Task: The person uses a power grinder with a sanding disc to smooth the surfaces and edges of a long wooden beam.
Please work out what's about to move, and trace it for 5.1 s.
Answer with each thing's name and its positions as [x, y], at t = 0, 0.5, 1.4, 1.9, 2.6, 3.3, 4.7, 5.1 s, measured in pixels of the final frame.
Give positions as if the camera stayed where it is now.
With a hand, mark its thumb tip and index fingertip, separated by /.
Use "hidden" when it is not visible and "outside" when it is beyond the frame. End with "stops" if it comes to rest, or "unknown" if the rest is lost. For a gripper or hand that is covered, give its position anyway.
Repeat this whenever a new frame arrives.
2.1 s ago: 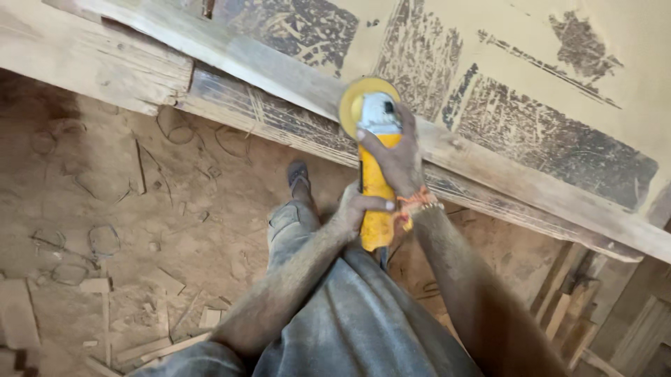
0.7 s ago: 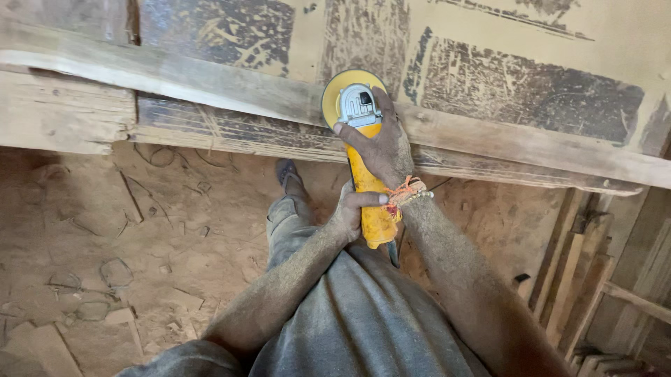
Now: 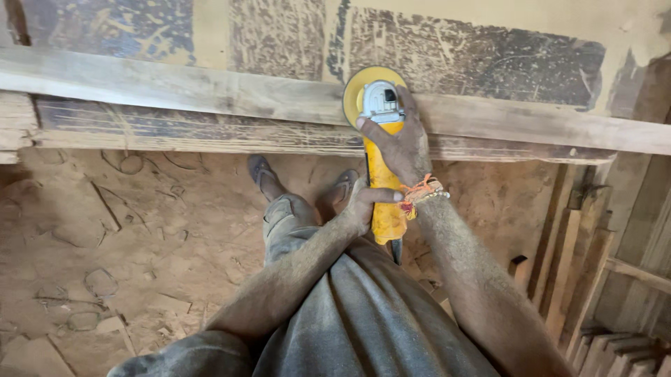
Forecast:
yellow angle grinder with sanding disc: [383, 153] [449, 156] [410, 165] [309, 153] [186, 140] [322, 167] [488, 163] [447, 158]
left hand: [396, 198]/[405, 181] [456, 201]/[459, 191] [420, 211]/[421, 195] [332, 202]/[335, 182] [223, 187]/[231, 166] [344, 214]/[352, 189] [494, 208]/[493, 198] [458, 204]/[459, 188]
right hand: [360, 121]/[400, 87] [440, 124]/[479, 99] [404, 129]/[421, 97] [291, 124]/[299, 88] [138, 125]/[183, 67] [293, 149]/[337, 103] [492, 132]/[530, 111] [448, 127]/[466, 100]

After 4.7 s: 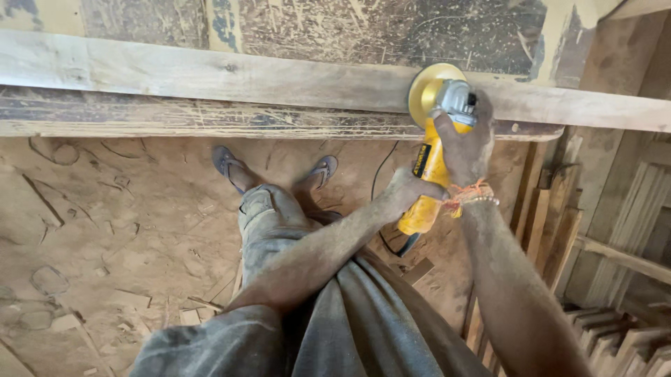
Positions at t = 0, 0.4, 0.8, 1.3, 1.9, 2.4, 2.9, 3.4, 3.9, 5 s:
yellow angle grinder with sanding disc: [436, 149] [393, 144] [309, 136] [161, 117] [148, 132] [313, 153] [430, 159] [426, 156] [271, 154] [124, 218]
long wooden beam: [304, 84] [304, 84] [304, 84] [304, 84] [304, 84] [304, 84] [304, 84] [304, 84] [297, 99] [192, 52]
left hand: [442, 196]/[443, 186] [405, 194]/[408, 176] [336, 184]/[337, 166] [210, 166]/[216, 141] [190, 183]/[203, 161] [329, 204]/[334, 173] [436, 207]/[439, 191] [424, 207]/[425, 194] [311, 224]/[303, 192] [199, 259]/[195, 227]
right hand: [439, 116]/[477, 92] [393, 111]/[411, 81] [290, 105]/[299, 63] [115, 91]/[103, 41] [104, 103]/[92, 49] [302, 118]/[317, 80] [436, 127]/[458, 99] [515, 134]/[533, 122] [407, 133]/[425, 90] [320, 133]/[320, 68]

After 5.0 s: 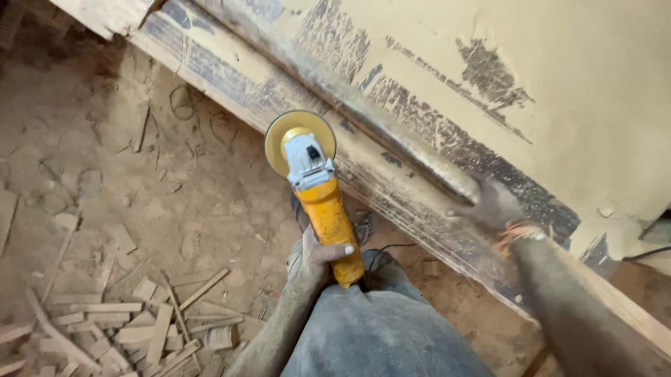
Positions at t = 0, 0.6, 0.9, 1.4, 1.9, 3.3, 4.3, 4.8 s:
yellow angle grinder with sanding disc: [317, 194] [356, 175] [406, 183] [372, 162] [303, 110] [368, 169] [460, 229] [493, 252]
long wooden beam: [377, 124] [387, 147] [395, 155] stops
left hand: [347, 248]/[348, 226] [373, 223]/[371, 199] [413, 225]/[417, 206] [378, 207]/[385, 189] [312, 148]/[324, 134] [370, 210]/[383, 196] [458, 271]/[464, 258] [487, 288]/[488, 289]
right hand: [448, 217]/[468, 177] [439, 207]/[469, 171] [395, 168]/[433, 137] [364, 128]/[393, 105] [286, 72]/[318, 45] [354, 131]/[395, 117] [460, 195]/[497, 189] [508, 221]/[534, 220]

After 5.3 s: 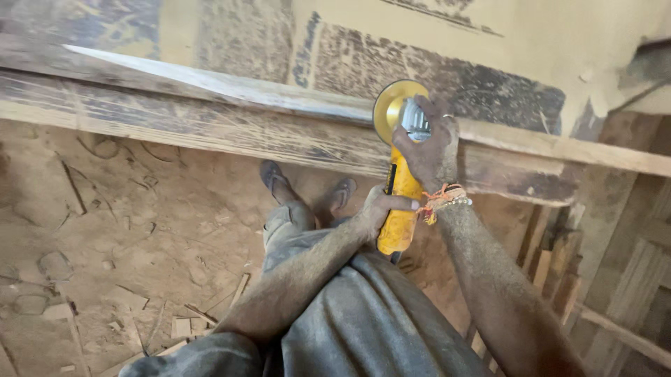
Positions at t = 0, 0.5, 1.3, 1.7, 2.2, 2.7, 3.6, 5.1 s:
yellow angle grinder with sanding disc: [403, 165] [307, 147] [191, 174] [201, 173] [199, 174] [200, 175] [199, 175] [212, 165]
left hand: [414, 205]/[420, 198] [327, 187]/[338, 172] [224, 228]/[235, 196] [233, 225]/[246, 199] [233, 224]/[245, 196] [236, 224]/[247, 194] [236, 224]/[247, 196] [250, 220]/[261, 190]
right hand: [399, 129]/[415, 99] [284, 112]/[297, 72] [303, 120]/[304, 123] [303, 120]/[303, 122] [301, 114]/[297, 117] [312, 125]/[311, 129] [329, 121]/[324, 128] [330, 143]/[333, 148]

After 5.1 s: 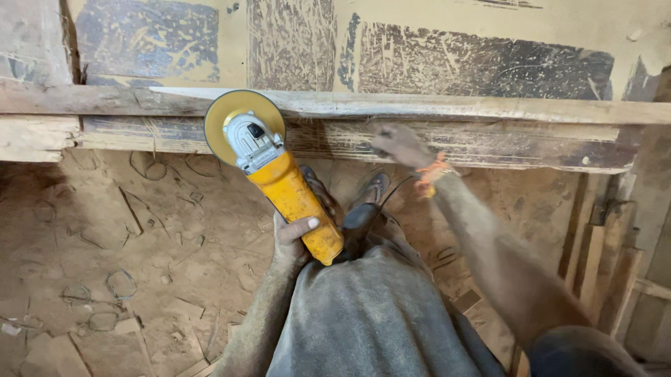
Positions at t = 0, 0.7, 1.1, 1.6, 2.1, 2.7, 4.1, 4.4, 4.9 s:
yellow angle grinder with sanding disc: [275, 174] [282, 167] [282, 156] [290, 144] [385, 158] [379, 156] [408, 159] [447, 164] [510, 168]
left hand: [314, 223]/[319, 194] [321, 218]/[327, 189] [324, 208]/[330, 179] [328, 200]/[334, 176] [400, 208]/[405, 193] [394, 196]/[399, 177] [422, 193]/[435, 176] [461, 197]/[474, 189] [518, 201]/[528, 197]
right hand: [374, 144]/[377, 148] [368, 123]/[363, 129] [387, 144]/[382, 133] [541, 203]/[568, 176] [396, 161]/[433, 114] [363, 133]/[392, 99] [387, 133]/[424, 92] [434, 134]/[471, 97] [507, 137]/[535, 104]

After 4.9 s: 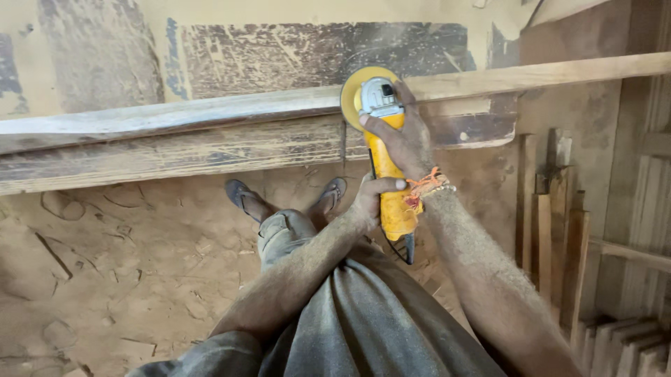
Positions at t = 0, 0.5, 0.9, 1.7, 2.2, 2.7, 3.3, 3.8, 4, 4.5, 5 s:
yellow angle grinder with sanding disc: [386, 152] [428, 142] [393, 142] [257, 161] [110, 165] [267, 152] [461, 206] [458, 213] [459, 199] [356, 166] [324, 181]
long wooden beam: [273, 106] [273, 106] [273, 106] [273, 106] [273, 106] [273, 106] [302, 116] [279, 119] [269, 123] [218, 126] [218, 126]
left hand: [400, 184]/[415, 177] [440, 177]/[443, 175] [406, 178]/[414, 170] [290, 195]/[300, 178] [165, 188]/[179, 169] [272, 234]/[278, 190] [271, 123]/[272, 101] [214, 136]/[210, 102] [137, 147]/[132, 118] [192, 187]/[158, 141] [330, 242]/[338, 208]
right hand: [366, 120]/[395, 83] [421, 106]/[450, 80] [376, 105]/[391, 67] [222, 138]/[221, 95] [36, 151]/[16, 79] [246, 187]/[254, 163] [435, 218]/[443, 206] [428, 223]/[442, 212] [425, 214]/[443, 200] [329, 191]/[347, 167] [297, 195]/[317, 172]

